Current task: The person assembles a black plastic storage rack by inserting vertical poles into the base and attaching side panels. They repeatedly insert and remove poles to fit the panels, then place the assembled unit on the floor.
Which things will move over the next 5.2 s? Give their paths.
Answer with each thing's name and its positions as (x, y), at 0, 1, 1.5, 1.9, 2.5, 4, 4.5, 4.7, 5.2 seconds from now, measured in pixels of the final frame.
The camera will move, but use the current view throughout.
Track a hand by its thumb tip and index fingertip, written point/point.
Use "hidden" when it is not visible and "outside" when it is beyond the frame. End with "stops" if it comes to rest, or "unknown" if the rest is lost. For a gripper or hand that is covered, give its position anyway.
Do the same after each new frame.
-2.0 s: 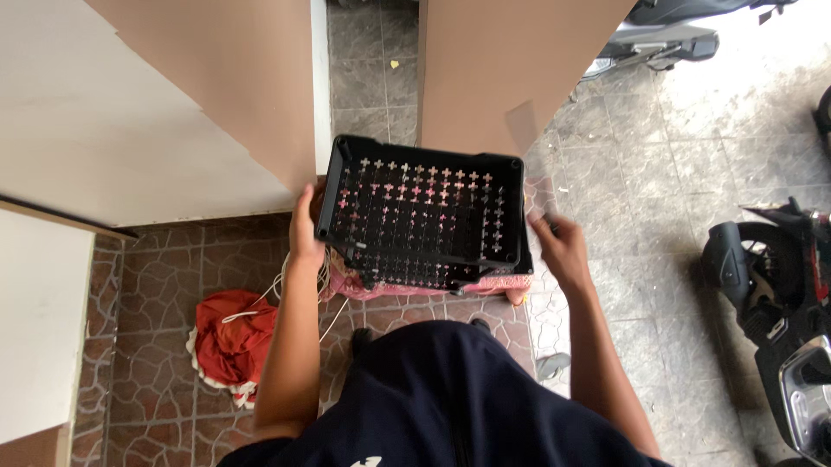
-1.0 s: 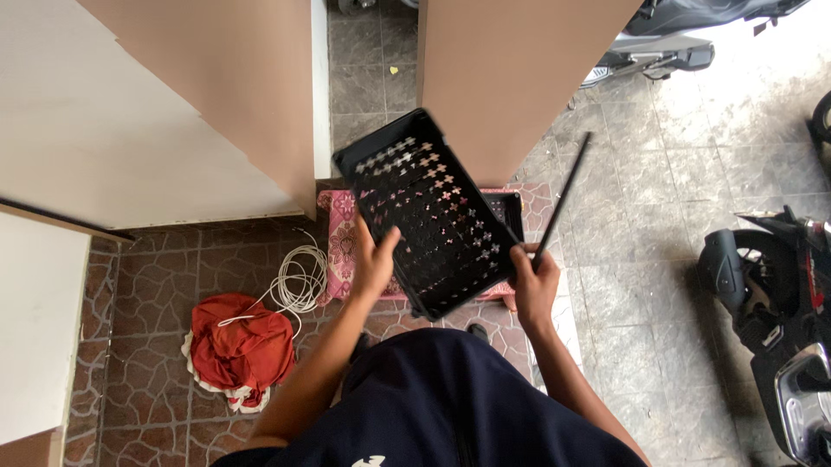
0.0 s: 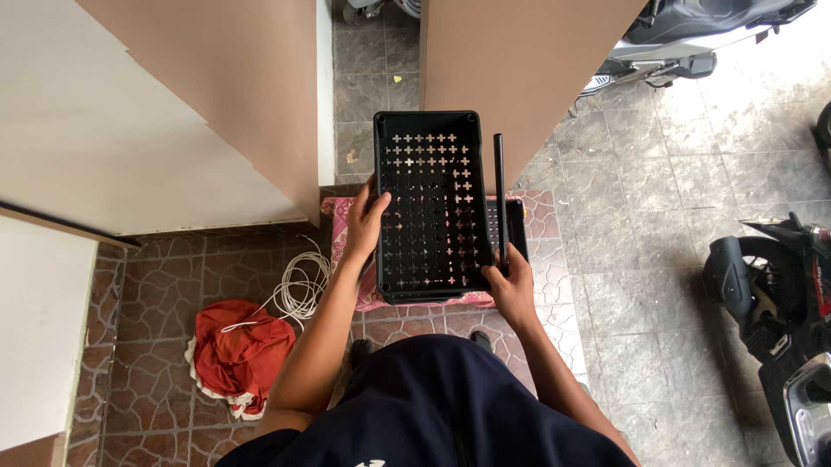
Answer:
black plastic tiered basket rack: (431, 205) (435, 208) (436, 201) (432, 198) (436, 180) (446, 175) (446, 176) (449, 174) (450, 184)
black pole: (501, 202) (498, 201) (485, 188) (495, 201) (498, 243) (472, 253) (438, 247) (422, 233) (408, 236)
left hand: (387, 194)/(381, 176) (388, 204)/(380, 182) (423, 259)/(414, 210) (426, 270)/(392, 201) (425, 266)/(386, 208) (432, 266)/(405, 243) (435, 262)/(407, 245) (437, 260)/(408, 243) (437, 273)/(411, 247)
right hand: (488, 269)/(490, 264) (488, 258)/(491, 266) (516, 240)/(506, 244) (541, 234)/(546, 223) (541, 240)/(547, 236) (501, 247)/(511, 247) (447, 247)/(458, 235) (415, 232)/(422, 208) (407, 244)/(400, 229)

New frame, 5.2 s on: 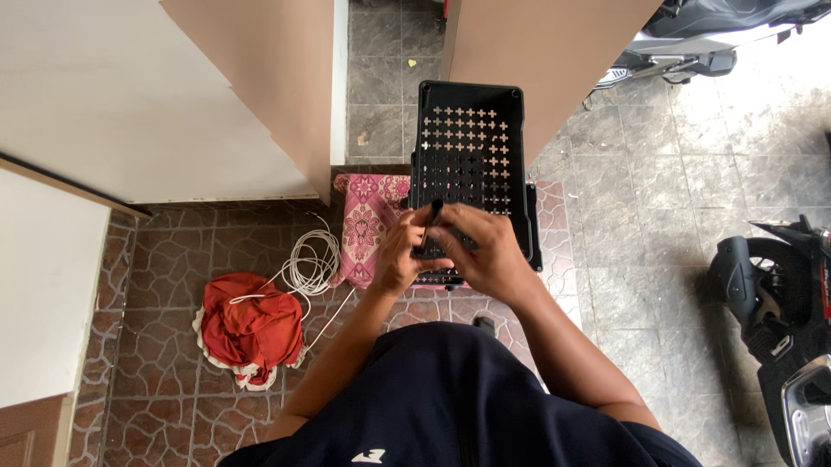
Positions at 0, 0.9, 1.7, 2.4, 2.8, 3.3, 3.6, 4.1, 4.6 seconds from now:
black pole: (428, 226) (435, 239) (435, 243) (431, 245) (434, 248) (432, 249) (431, 257) (421, 259) (391, 252)
left hand: (452, 265)/(427, 237) (454, 272)/(426, 244) (454, 275)/(425, 252) (450, 277)/(423, 253) (451, 276)/(426, 254) (452, 278)/(425, 245) (447, 286)/(428, 256) (430, 264)/(421, 262) (401, 257)/(411, 218)
right hand: (431, 233)/(425, 217) (435, 251)/(430, 239) (439, 256)/(427, 218) (431, 257)/(430, 237) (436, 258)/(422, 231) (433, 259)/(432, 250) (426, 267)/(428, 246) (494, 211)/(527, 178) (505, 230)/(499, 211)

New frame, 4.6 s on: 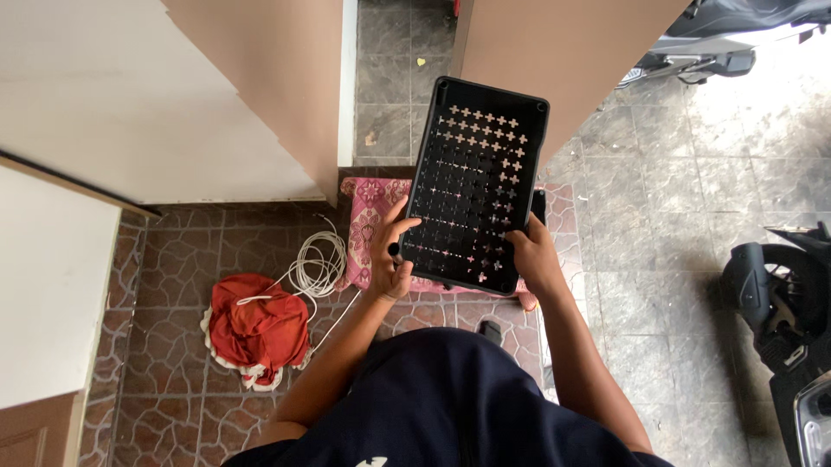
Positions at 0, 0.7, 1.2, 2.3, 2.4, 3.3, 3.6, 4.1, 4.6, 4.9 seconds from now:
black pole: (396, 256) (426, 247) (432, 264) (418, 228) (417, 217) (431, 235) (434, 239) (434, 237) stops
left hand: (406, 260)/(417, 221) (424, 258)/(427, 247) (437, 270)/(432, 262) (444, 252)/(423, 249) (441, 246)/(421, 244) (451, 258)/(427, 256) (451, 260)/(442, 231) (430, 250)/(429, 235) (434, 255)/(431, 239) (436, 254)/(435, 240)
right hand: (511, 233)/(505, 214) (511, 204)/(503, 204) (515, 219)/(508, 220) (520, 214)/(524, 187) (515, 208)/(522, 182) (485, 226)/(492, 189) (427, 256)/(427, 242) (422, 251)/(421, 233) (428, 247)/(426, 232) (423, 244)/(428, 232)

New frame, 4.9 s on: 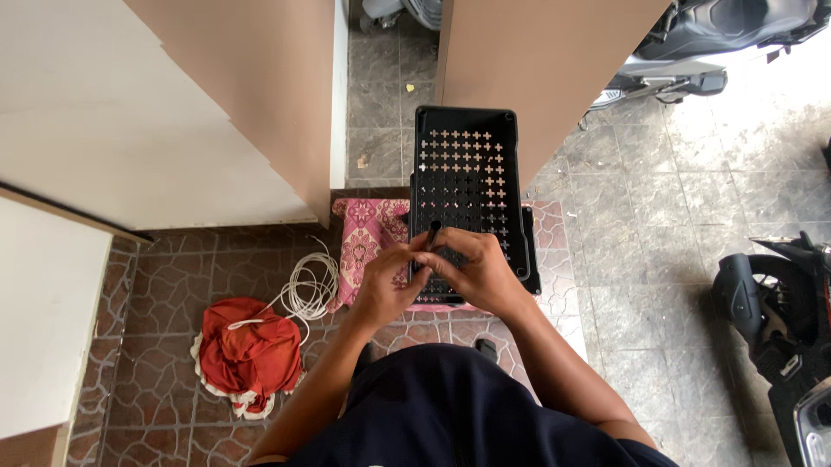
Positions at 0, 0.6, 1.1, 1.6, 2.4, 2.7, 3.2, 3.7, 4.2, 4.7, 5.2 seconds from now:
black pole: (426, 246) (425, 250) (426, 255) (424, 256) (419, 254) (421, 254) (408, 248) (485, 252) stops
left hand: (432, 269)/(430, 255) (430, 270)/(424, 261) (432, 276)/(432, 262) (431, 268)/(427, 240) (432, 265)/(427, 245) (431, 266)/(432, 253) (421, 266)/(419, 247) (441, 313)/(428, 297) (499, 304)/(498, 298) (498, 245)/(503, 243) (498, 247)/(500, 254)
right hand: (418, 259)/(423, 247) (420, 257)/(419, 245) (420, 263)/(418, 246) (430, 264)/(432, 252) (427, 256)/(420, 241) (426, 251)/(421, 236) (419, 259)/(427, 217) (517, 258)/(534, 237) (501, 279)/(506, 268) (481, 266)/(482, 255) (483, 262)/(485, 261)

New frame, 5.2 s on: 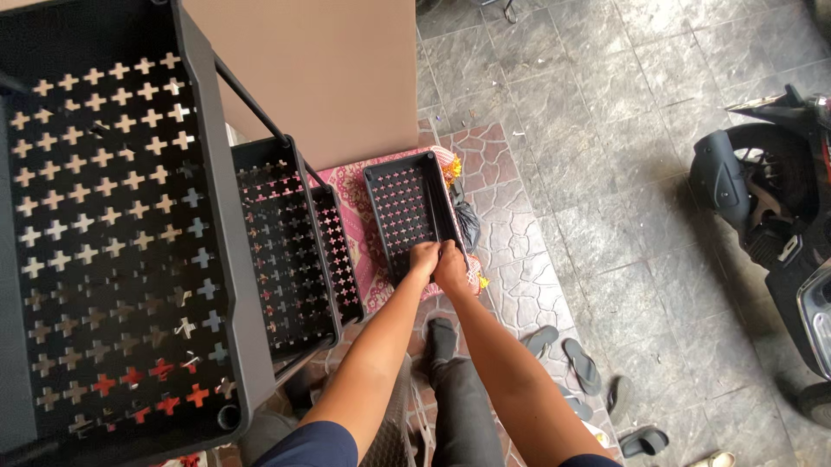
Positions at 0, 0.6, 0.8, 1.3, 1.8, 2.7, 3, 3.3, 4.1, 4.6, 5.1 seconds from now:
black plastic tiered basket rack: (130, 240) (130, 240) (130, 240) (130, 240) (367, 152) (369, 169) (369, 173) (360, 183) (351, 194) stops
black pole: (434, 227) (492, 266) (541, 287) (578, 318) (504, 312) (454, 282) (448, 285) (443, 279) (429, 276) stops
left hand: (445, 225)/(450, 232) (477, 224)/(476, 235) (493, 294)/(499, 292) (476, 297)/(463, 268) (449, 258)/(440, 233) (449, 276)/(442, 256) (448, 280)/(440, 258) (453, 284)/(439, 261) (445, 290)/(431, 273) (441, 289)/(430, 275) (445, 294)/(433, 276)
right hand: (437, 242)/(441, 239) (521, 300)/(516, 290) (609, 281)/(599, 286) (757, 358)/(626, 346) (622, 388)/(548, 354) (480, 272)/(456, 249) (473, 271)/(448, 262) (461, 273)/(440, 253) (437, 281)/(431, 259) (435, 287)/(423, 268) (430, 284)/(426, 258)

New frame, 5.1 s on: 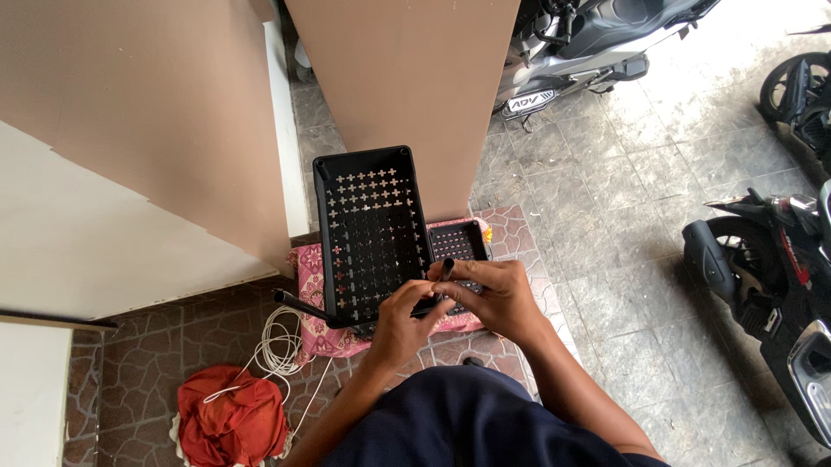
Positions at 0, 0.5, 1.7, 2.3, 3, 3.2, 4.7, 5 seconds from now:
right hand: (438, 290)/(436, 271) (444, 287)/(434, 273) (446, 285)/(441, 272) (473, 263)/(444, 291) (459, 269)/(443, 279) (460, 262)/(447, 283) (471, 271)/(460, 291) (464, 278)/(447, 287)

